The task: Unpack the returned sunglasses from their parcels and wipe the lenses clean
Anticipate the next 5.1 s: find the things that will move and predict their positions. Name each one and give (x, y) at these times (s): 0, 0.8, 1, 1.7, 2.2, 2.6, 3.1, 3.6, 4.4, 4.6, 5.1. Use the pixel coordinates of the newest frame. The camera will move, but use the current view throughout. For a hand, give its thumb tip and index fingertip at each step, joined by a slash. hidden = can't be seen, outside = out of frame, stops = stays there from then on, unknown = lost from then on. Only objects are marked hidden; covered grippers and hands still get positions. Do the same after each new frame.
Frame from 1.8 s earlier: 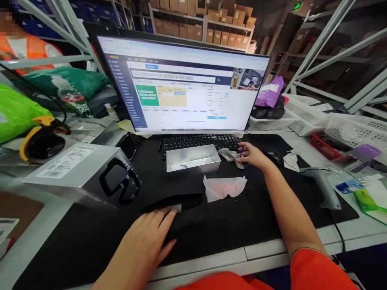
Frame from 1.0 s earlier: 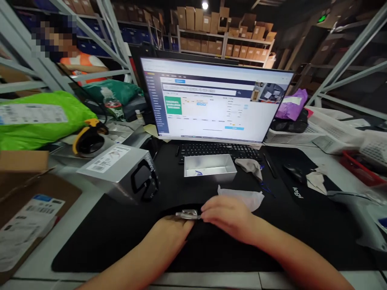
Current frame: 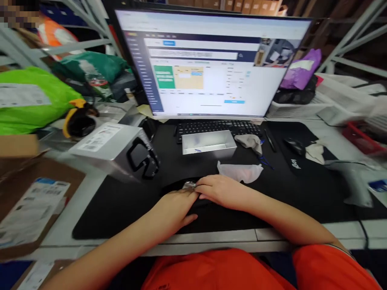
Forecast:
red mirrored sunglasses: hidden (237, 167) (245, 154) (198, 141) (201, 152) (207, 139) (213, 126) (250, 105) (210, 110) (202, 117) (198, 108)
translucent white protective sleeve: (240, 172) (234, 169) (243, 155) (199, 139) (200, 153) (196, 164) (209, 126) (206, 120) (204, 141) stops
small clear eyeglass insert: (190, 186) (202, 184) stops
left hand: (192, 213)/(200, 197) (199, 196)/(205, 185) (201, 181)/(203, 160) (208, 153)/(197, 123) (202, 179)/(210, 140) (199, 189)/(209, 157) (187, 122)/(190, 124) (179, 122)/(178, 125) (198, 130)/(194, 123) (191, 121)/(197, 128) (171, 116)/(184, 131)
right hand: (198, 200)/(195, 194) (252, 167)/(246, 167) (253, 158)/(246, 154) (201, 163)/(200, 156) (228, 152)/(215, 151) (214, 156)/(202, 153) (228, 135)/(231, 128) (277, 111)/(273, 113) (228, 124)/(231, 128) (219, 132)/(223, 137) (233, 127)/(232, 141)

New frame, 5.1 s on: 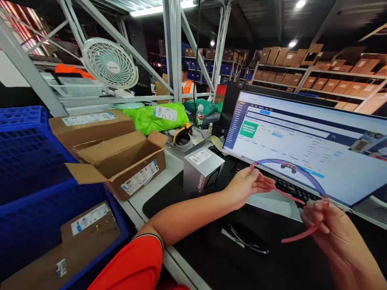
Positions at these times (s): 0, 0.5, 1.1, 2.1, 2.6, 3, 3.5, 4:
red mirrored sunglasses: (289, 170) (347, 189) (293, 195) (309, 203) (302, 191) (332, 249) (341, 243) (354, 259)
left hand: (264, 166)/(262, 179) (279, 186)/(275, 177) (303, 244)/(295, 189) (282, 219)/(293, 221) (283, 206)/(288, 209) (298, 242)/(285, 245) (290, 247)/(302, 207) (322, 239)/(328, 217)
right hand: (322, 204)/(313, 217) (359, 259)/(368, 265) (270, 220)/(264, 216) (278, 212)/(273, 221) (295, 222)/(295, 220) (347, 230)/(340, 217) outside outside

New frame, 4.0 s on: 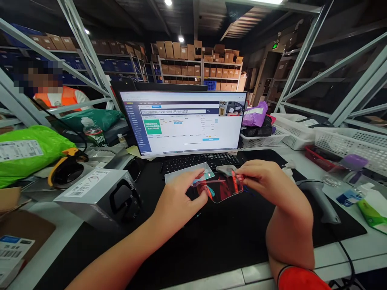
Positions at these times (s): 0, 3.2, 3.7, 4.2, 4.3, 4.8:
red mirrored sunglasses: (219, 187) (248, 188) (258, 198) (257, 198) (258, 200) (256, 202)
white cleaning cloth: (288, 172) hidden (269, 218) (256, 202) (259, 206) (257, 216)
left hand: (204, 187)/(206, 171) (240, 195)/(238, 187) (246, 209)/(245, 193) (250, 214)/(251, 197) stops

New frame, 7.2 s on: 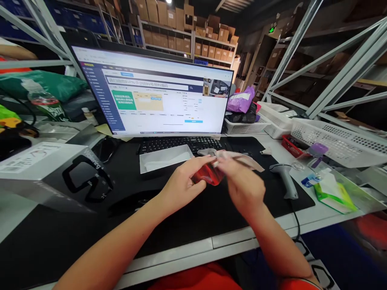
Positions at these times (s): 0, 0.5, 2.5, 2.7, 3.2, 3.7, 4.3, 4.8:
red mirrored sunglasses: (212, 172) (215, 172) (227, 181) (224, 178) (221, 176) (216, 173) (212, 185) (219, 161)
white cleaning cloth: (239, 160) (219, 181) (231, 182) (228, 185) (227, 186) (248, 171) (224, 186) (233, 177)
left hand: (203, 180)/(215, 160) (205, 183)/(218, 157) (209, 191)/(229, 167) (208, 188)/(224, 163) (208, 186)/(222, 161) (202, 180)/(222, 161) (203, 179)/(213, 172) (200, 173)/(208, 161)
right hand: (228, 174)/(217, 168) (228, 177)/(219, 165) (230, 168)/(227, 169) (221, 174)/(225, 170) (225, 172)/(228, 170) (247, 164)/(254, 163) (221, 194)/(228, 191) (232, 170)/(244, 174)

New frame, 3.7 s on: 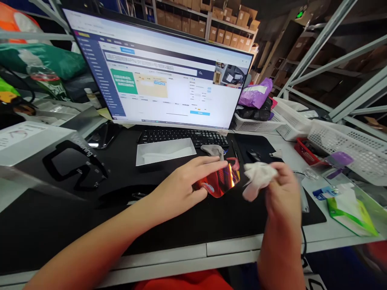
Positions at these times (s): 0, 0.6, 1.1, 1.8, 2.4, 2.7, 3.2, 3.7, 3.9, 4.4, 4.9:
red mirrored sunglasses: (219, 178) (213, 190) (225, 162) (230, 167) (234, 166) (231, 166) (233, 177) (231, 178) (232, 177) (228, 174) (229, 180)
white cleaning cloth: (257, 178) (227, 193) (238, 183) (235, 185) (232, 187) (233, 187) (241, 187) (241, 185) (254, 183) (255, 176) (235, 193)
left hand: (202, 183)/(228, 165) (203, 182)/(215, 175) (200, 175)/(211, 162) (212, 185)/(222, 174) (213, 183)/(222, 176) (216, 186)/(219, 177) (215, 186)/(220, 184) (215, 186)/(219, 186) (215, 186)/(216, 186) (213, 183)/(215, 183) (222, 190)/(217, 187)
right hand: (258, 170)/(266, 169) (222, 202)/(231, 200) (238, 176)/(252, 182) unknown

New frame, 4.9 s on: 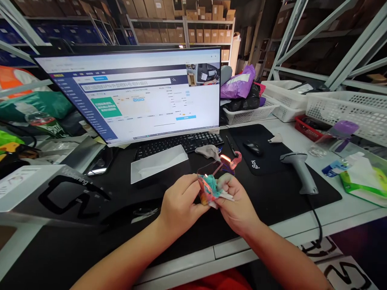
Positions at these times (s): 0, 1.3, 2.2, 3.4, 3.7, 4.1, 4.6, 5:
red mirrored sunglasses: (215, 180) (217, 178) (217, 181) (211, 193) (225, 162) (214, 167) (226, 166) (226, 168)
white cleaning cloth: (221, 193) (240, 169) (232, 164) (229, 194) (237, 171) (222, 184) (228, 189) (227, 190)
left hand: (211, 192)/(205, 191) (203, 186)/(204, 185) (209, 193)/(208, 190) (196, 186)/(205, 173) (207, 192)/(210, 186) (211, 193)/(209, 204) (219, 199)/(213, 210) (219, 197)/(213, 210)
right hand: (211, 199)/(221, 189) (243, 176)/(239, 170) (237, 180)/(227, 169) (227, 200)/(245, 192) (228, 175)/(243, 180) (211, 195)/(233, 194) (230, 173)/(236, 180) (228, 175)/(234, 176)

